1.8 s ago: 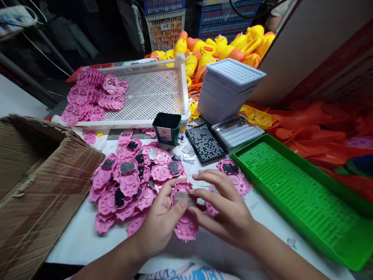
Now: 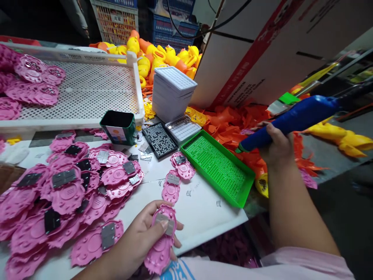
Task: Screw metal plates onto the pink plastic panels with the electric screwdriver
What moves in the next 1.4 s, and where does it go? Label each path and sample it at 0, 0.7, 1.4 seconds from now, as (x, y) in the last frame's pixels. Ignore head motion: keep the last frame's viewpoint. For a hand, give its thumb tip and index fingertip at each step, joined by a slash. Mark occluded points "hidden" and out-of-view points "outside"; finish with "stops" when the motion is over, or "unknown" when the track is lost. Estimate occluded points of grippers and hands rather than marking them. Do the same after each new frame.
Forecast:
blue electric screwdriver: (288, 123) (225, 103) (205, 104)
pink plastic panel with metal plate: (161, 237) (150, 223) (145, 215)
left hand: (173, 220)/(170, 211) (158, 203)/(158, 200) (153, 194)/(155, 193)
right hand: (263, 126)/(271, 124) (204, 114)/(205, 105) (188, 115)/(191, 112)

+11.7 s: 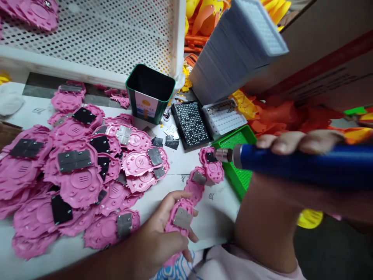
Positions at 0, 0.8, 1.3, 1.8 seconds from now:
blue electric screwdriver: hidden (305, 134) (286, 180) (267, 227)
pink plastic panel with metal plate: (178, 227) (177, 230) (168, 214) (168, 215)
left hand: (187, 244)/(187, 199) (191, 221)/(187, 198) (175, 225)/(166, 180) (175, 228)/(164, 180)

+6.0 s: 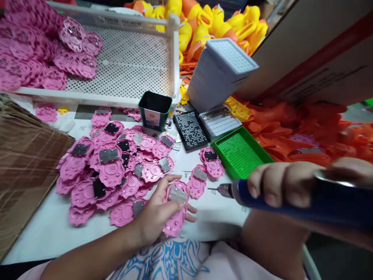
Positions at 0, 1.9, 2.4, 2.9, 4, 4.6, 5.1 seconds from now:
blue electric screwdriver: (306, 202) (251, 165) (287, 168) (369, 174) outside outside outside
pink plastic panel with metal plate: (175, 207) hidden hidden (130, 211) stops
pink plastic panel: hidden hidden hidden (102, 66) (197, 222) stops
left hand: (188, 202)/(180, 179) (86, 69)/(74, 62) (86, 72)/(74, 65) (113, 77)/(98, 69) (176, 153)/(165, 144) (161, 157)/(158, 140) (161, 156)/(155, 144)
right hand: outside/(352, 183) (251, 156)/(239, 173) unknown

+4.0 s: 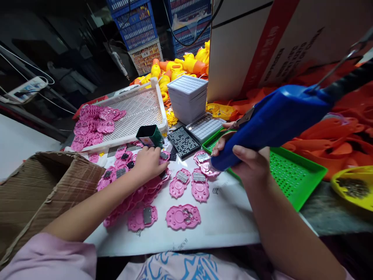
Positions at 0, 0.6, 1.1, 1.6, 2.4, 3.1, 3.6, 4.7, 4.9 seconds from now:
blue electric screwdriver: (271, 124) (270, 122) (266, 123) (263, 123) (265, 121) (266, 121) (264, 121) (252, 131) (253, 131)
small gray metal plate: hidden hidden hidden hidden (171, 148) (170, 146) (168, 146) (189, 215) (189, 214)
left hand: (168, 163)/(159, 158) (155, 167)/(154, 156) (158, 168)/(155, 161) (169, 153)/(165, 153) (169, 151)/(167, 154) (166, 150)/(165, 152) (165, 148)/(164, 151) (184, 219)/(193, 217) (187, 219)/(196, 219)
right hand: (228, 147)/(227, 121) (226, 147)/(224, 118) (224, 145)/(225, 116) (223, 144)/(221, 118) (225, 145)/(224, 135) (227, 143)/(224, 130) (228, 143)/(224, 129) (225, 152)/(226, 128) (225, 151)/(226, 122)

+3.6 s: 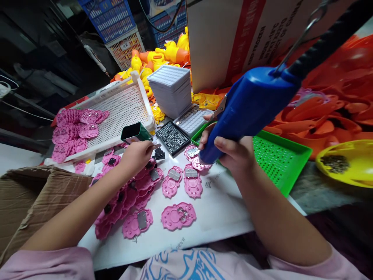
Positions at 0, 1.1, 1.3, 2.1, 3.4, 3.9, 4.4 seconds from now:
blue electric screwdriver: (248, 111) (235, 125) (236, 124) (218, 136) (195, 151) (198, 152) (202, 131)
small gray metal plate: (156, 146) (182, 217) (183, 215) (182, 211) (185, 208) (185, 208) (182, 208)
left hand: (153, 148)/(152, 152) (178, 222)/(187, 218) (181, 221)/(190, 219) (183, 218)/(182, 211) (185, 215)/(187, 211) (186, 215)/(188, 212) (181, 212)/(186, 212)
right hand: (211, 140)/(207, 123) (209, 151)/(209, 123) (209, 150)/(208, 116) (207, 151)/(205, 130) (196, 151)/(192, 133) (199, 151)/(196, 131) (196, 131)/(196, 115)

